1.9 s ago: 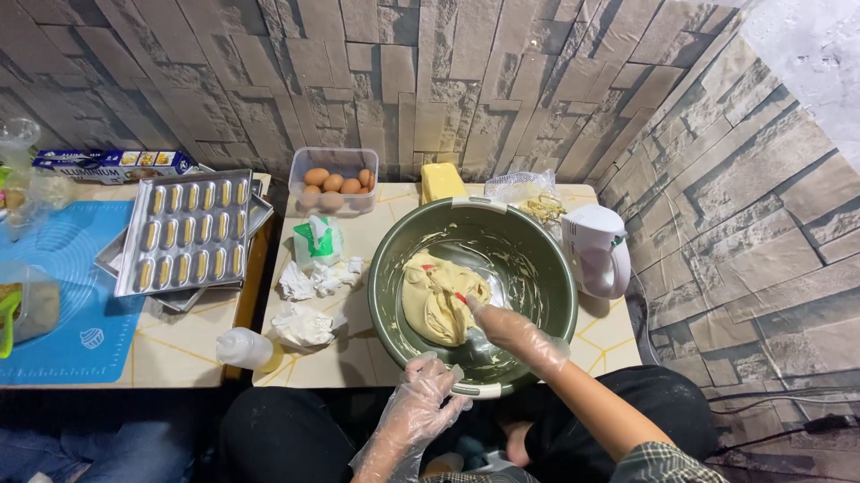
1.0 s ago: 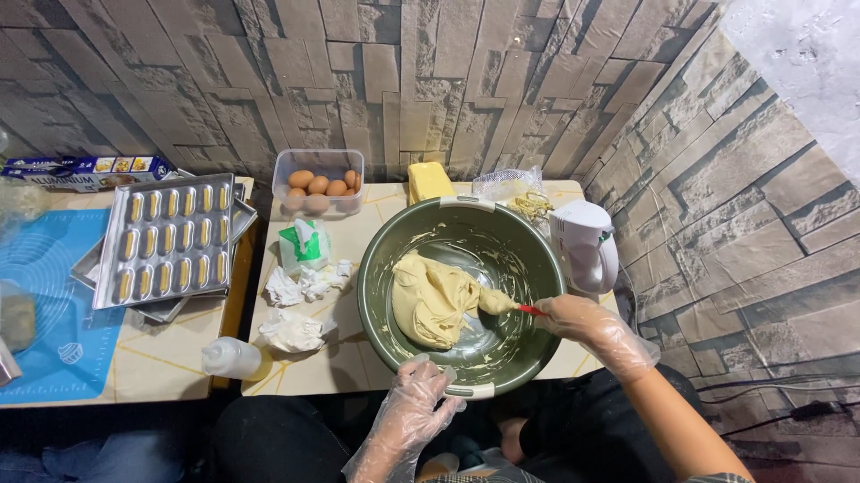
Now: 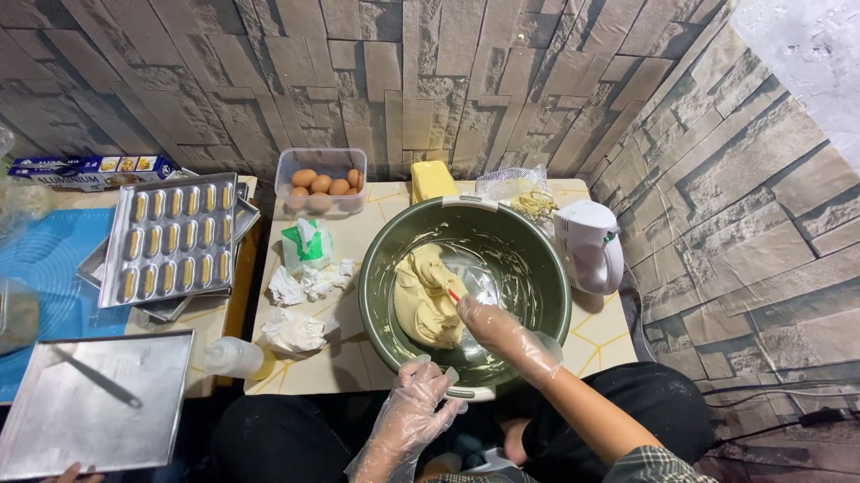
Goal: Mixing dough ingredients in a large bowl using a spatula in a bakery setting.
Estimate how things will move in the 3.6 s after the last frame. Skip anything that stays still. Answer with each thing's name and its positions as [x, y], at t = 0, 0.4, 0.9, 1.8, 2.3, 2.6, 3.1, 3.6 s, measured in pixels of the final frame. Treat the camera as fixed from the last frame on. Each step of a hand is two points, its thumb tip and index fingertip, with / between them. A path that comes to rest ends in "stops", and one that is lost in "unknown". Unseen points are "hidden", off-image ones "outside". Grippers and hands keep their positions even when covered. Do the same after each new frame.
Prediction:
large green mixing bowl: [465, 297] [465, 297] [466, 298] [463, 301] [466, 306] [468, 304] [468, 303] [447, 301]
red spatula: [451, 294] [492, 335] [491, 352] [452, 279] [493, 287] [486, 270] [478, 338] [495, 297]
left hand: [463, 407]/[456, 378] [465, 406]/[458, 378] [465, 406]/[457, 380] [461, 410]/[454, 386] [455, 414]/[445, 387] [440, 409]/[442, 379] [423, 404]/[435, 385] [341, 365]/[374, 319]
right hand: [478, 313]/[477, 305] [529, 341]/[523, 340] [514, 352]/[530, 359] [477, 293]/[468, 296] [512, 312]/[521, 317] [508, 286]/[497, 281] [519, 343]/[489, 332] [551, 314]/[514, 309]

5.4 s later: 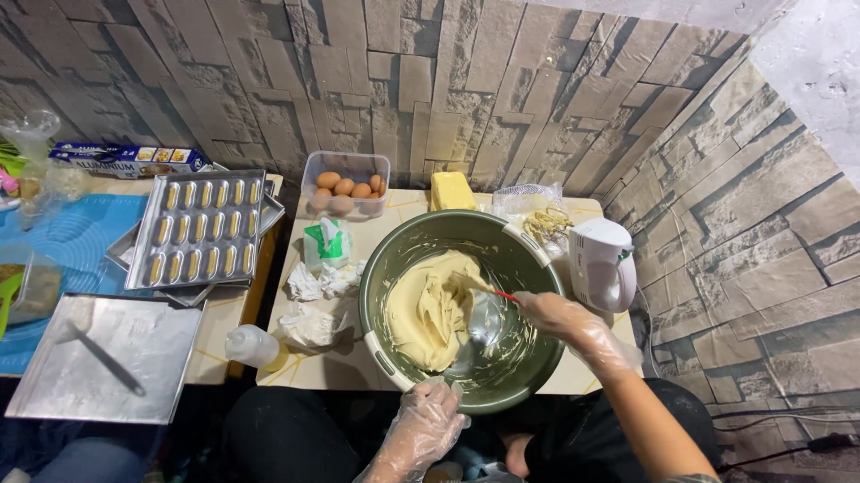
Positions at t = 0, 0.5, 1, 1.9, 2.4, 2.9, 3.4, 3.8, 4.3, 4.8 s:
red spatula: [499, 294] [484, 356] [474, 322] [500, 276] [443, 304] [497, 357] [513, 355] [478, 358] [439, 314] [473, 300]
left hand: [465, 418]/[459, 383] [469, 419]/[465, 389] [480, 411]/[476, 380] [422, 359]/[409, 350] [425, 351]/[421, 351] [423, 364]/[421, 359] [460, 406]/[456, 381] [463, 405]/[451, 392] [462, 406]/[452, 387] [457, 411]/[444, 398]
right hand: [557, 315]/[520, 314] [515, 360]/[506, 363] [500, 342]/[505, 350] [536, 301]/[520, 287] [462, 312]/[474, 329] [530, 359]/[508, 355] [538, 339]/[536, 352] [501, 350]/[505, 356] [461, 322]/[462, 332] [494, 315]/[495, 311]

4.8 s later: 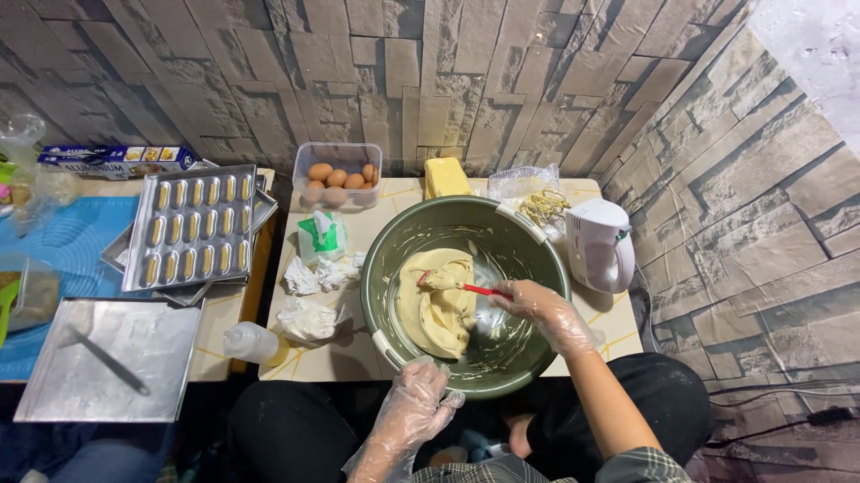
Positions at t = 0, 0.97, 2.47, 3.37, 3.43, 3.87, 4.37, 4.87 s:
red spatula: [470, 287] [465, 344] [459, 357] [476, 302] [485, 299] [503, 275] [478, 342] [508, 349]
left hand: [457, 399]/[443, 387] [446, 414]/[427, 388] [446, 414]/[430, 380] [450, 418]/[430, 386] stops
right hand: [492, 301]/[493, 298] [498, 355]/[482, 344] [475, 367]/[492, 372] [513, 301]/[513, 315] [526, 299]/[521, 310] [525, 289]/[527, 287] [508, 347]/[515, 355] [530, 340]/[539, 348]

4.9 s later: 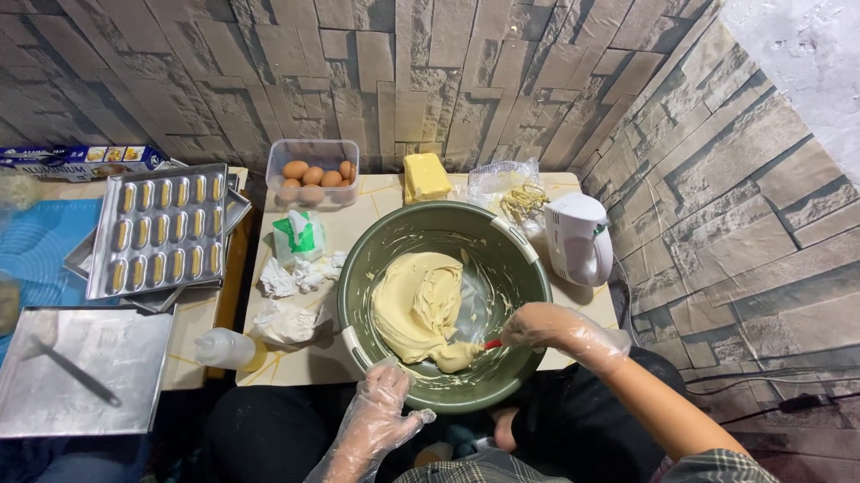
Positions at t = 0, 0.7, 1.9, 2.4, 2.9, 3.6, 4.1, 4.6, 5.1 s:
red spatula: [488, 346] [419, 309] [448, 296] [442, 274] [451, 352] [437, 280] [429, 283] [444, 310] [451, 279]
right hand: [509, 336]/[518, 344] [443, 319]/[444, 326] [477, 316]/[477, 292] [465, 292]/[466, 285] [481, 346]/[459, 349] [497, 272]/[450, 300] [412, 277]/[418, 290] [444, 311]/[477, 328] [444, 267]/[460, 287]

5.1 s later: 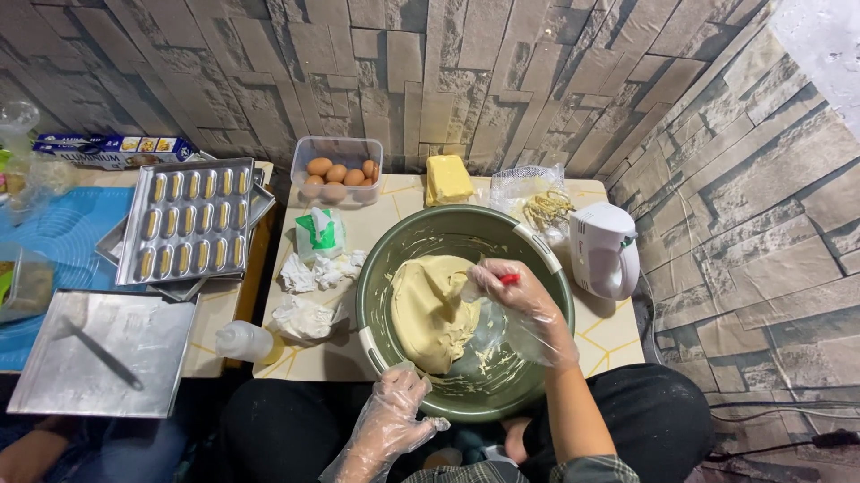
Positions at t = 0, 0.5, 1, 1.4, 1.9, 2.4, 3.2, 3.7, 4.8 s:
red spatula: [477, 286] [475, 310] [485, 278] [474, 304] [483, 294] [443, 326] [434, 275] [479, 312] [472, 270]
right hand: [471, 273]/[486, 294] [469, 301]/[476, 326] [478, 258]/[475, 274] [470, 300]/[470, 321] [467, 279]/[476, 304] [430, 328]/[458, 346] [418, 265]/[433, 285] [470, 292]/[488, 317] [491, 235]/[494, 247]

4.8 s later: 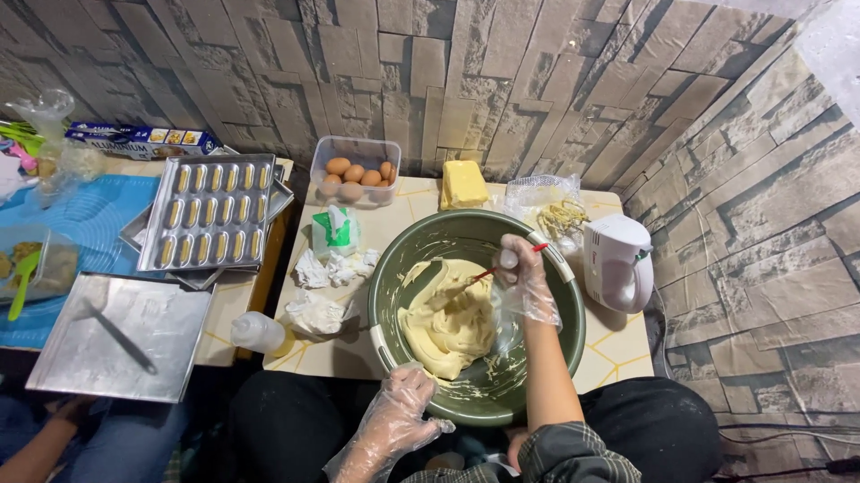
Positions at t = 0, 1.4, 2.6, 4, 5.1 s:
red spatula: [486, 274] [502, 295] [525, 283] [480, 345] [531, 314]
right hand: [506, 240]/[509, 251] [501, 274]/[518, 297] [553, 270]/[537, 289] [505, 357]/[485, 358] [551, 318]/[541, 323]

